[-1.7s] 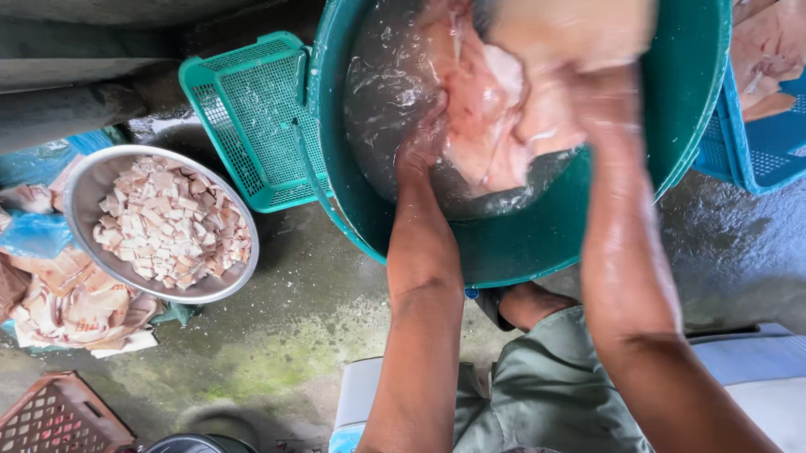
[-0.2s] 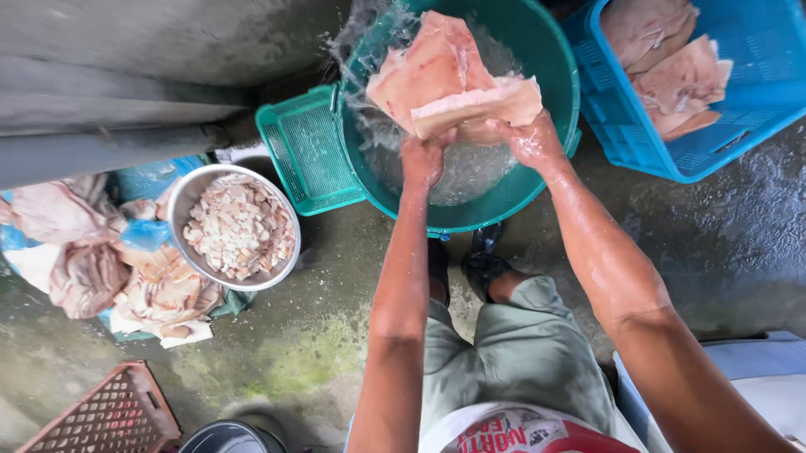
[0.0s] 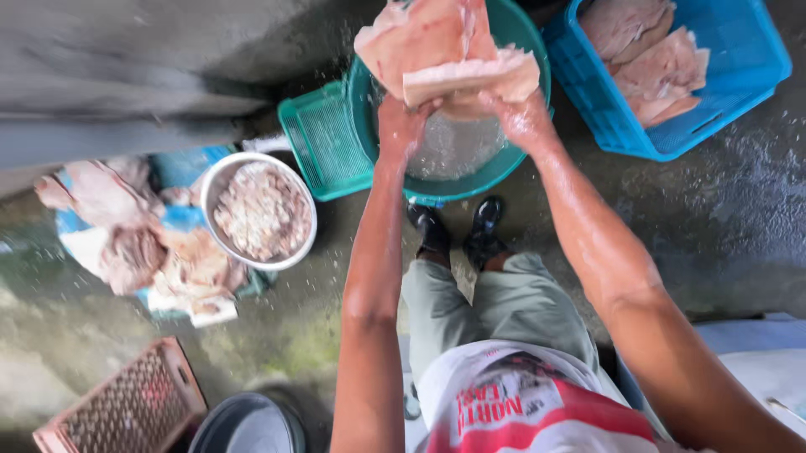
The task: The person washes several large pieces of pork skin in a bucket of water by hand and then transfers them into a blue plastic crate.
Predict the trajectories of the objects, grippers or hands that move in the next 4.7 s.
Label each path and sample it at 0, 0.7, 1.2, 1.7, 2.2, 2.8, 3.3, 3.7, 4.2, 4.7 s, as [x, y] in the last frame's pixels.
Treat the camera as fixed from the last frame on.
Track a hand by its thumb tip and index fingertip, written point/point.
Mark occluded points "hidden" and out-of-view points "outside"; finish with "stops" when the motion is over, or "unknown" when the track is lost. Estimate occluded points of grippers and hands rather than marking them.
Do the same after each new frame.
bunch of pork skin slabs: [443, 53] [452, 60] [471, 77] [532, 100] [713, 77] [697, 76] [646, 82] [625, 69] [625, 69] hidden
left hand: [436, 111]/[423, 92] [424, 112]/[412, 86] [428, 122]/[424, 93] [501, 132]/[496, 109] [696, 105]/[684, 87] [692, 98]/[679, 98] [654, 97]/[636, 90] [663, 78]/[655, 34] [493, 77]/[480, 42] [460, 93]/[455, 55]
right hand: [480, 109]/[494, 73] [480, 114]/[501, 80] [485, 132]/[514, 106] [546, 157]/[575, 137] [746, 127]/[778, 107] [751, 92]/[762, 76] [679, 92]/[700, 84] [670, 58]/[684, 40] [501, 66]/[510, 38] [492, 63]/[518, 38]

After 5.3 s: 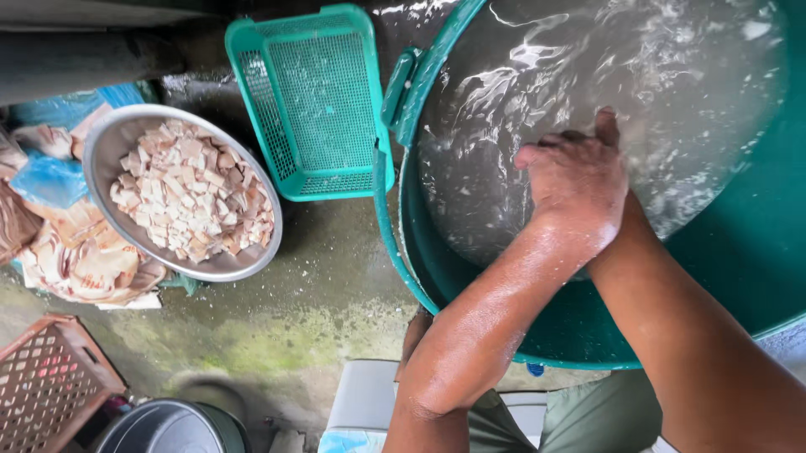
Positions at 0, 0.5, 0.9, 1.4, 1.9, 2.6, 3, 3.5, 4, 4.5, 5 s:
bunch of pork skin slabs: hidden hidden [507, 115] [529, 125] [588, 87] [599, 97] [582, 61] [507, 51] [586, 62] [582, 71] [573, 44]
left hand: [592, 167]/[597, 106] [566, 138]/[523, 117] [488, 98]/[549, 83] [497, 105]/[510, 107] [578, 99]/[572, 99] [571, 67]/[547, 65] [497, 54]/[536, 44] [503, 86]/[502, 88] [551, 88]/[547, 85] [549, 104]/[546, 88] [541, 92]/[537, 68]
right hand: [531, 77]/[560, 42] [537, 91]/[550, 74] [521, 139]/[515, 107] [545, 90]/[544, 79] [534, 107]/[538, 114] [621, 151]/[609, 132] [611, 97]/[618, 61] [514, 94]/[517, 59] [458, 98]/[460, 67] [511, 107]/[513, 85] [538, 132]/[538, 119]

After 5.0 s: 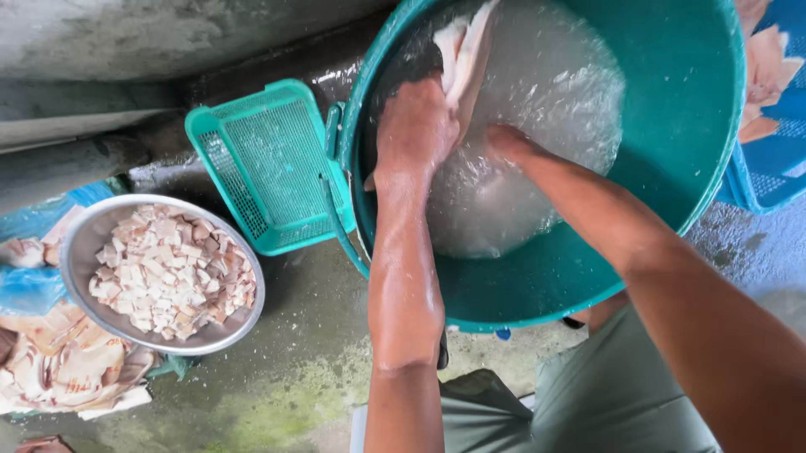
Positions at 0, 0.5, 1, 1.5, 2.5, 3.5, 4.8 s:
bunch of pork skin slabs: [461, 69] [507, 114] [461, 120] [463, 124] [686, 223] [689, 323] outside
left hand: [448, 110]/[441, 93] [424, 103]/[409, 115] [416, 117]/[429, 111] [429, 135]/[417, 128] [641, 345]/[619, 285] [636, 448]/[658, 399] outside
right hand: [474, 141]/[473, 130] [569, 104]/[548, 90] [425, 164]/[429, 115] [477, 170]/[471, 134] [711, 320]/[716, 284] [696, 397]/[709, 368] outside

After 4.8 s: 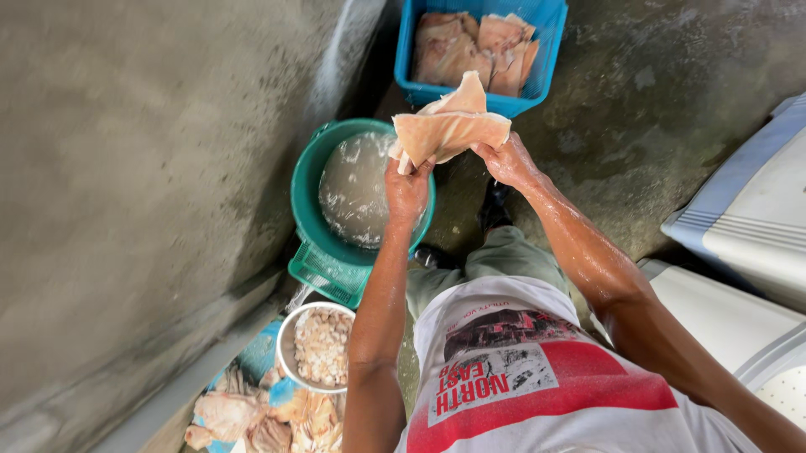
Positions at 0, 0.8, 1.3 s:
bunch of pork skin slabs: [451, 126] [539, 36] [497, 28]
left hand: [432, 158]/[411, 135] [538, 62]/[527, 60] [517, 75]/[483, 83]
right hand: [474, 145]/[467, 129] [586, 22]/[575, 13] [545, 46]/[540, 19]

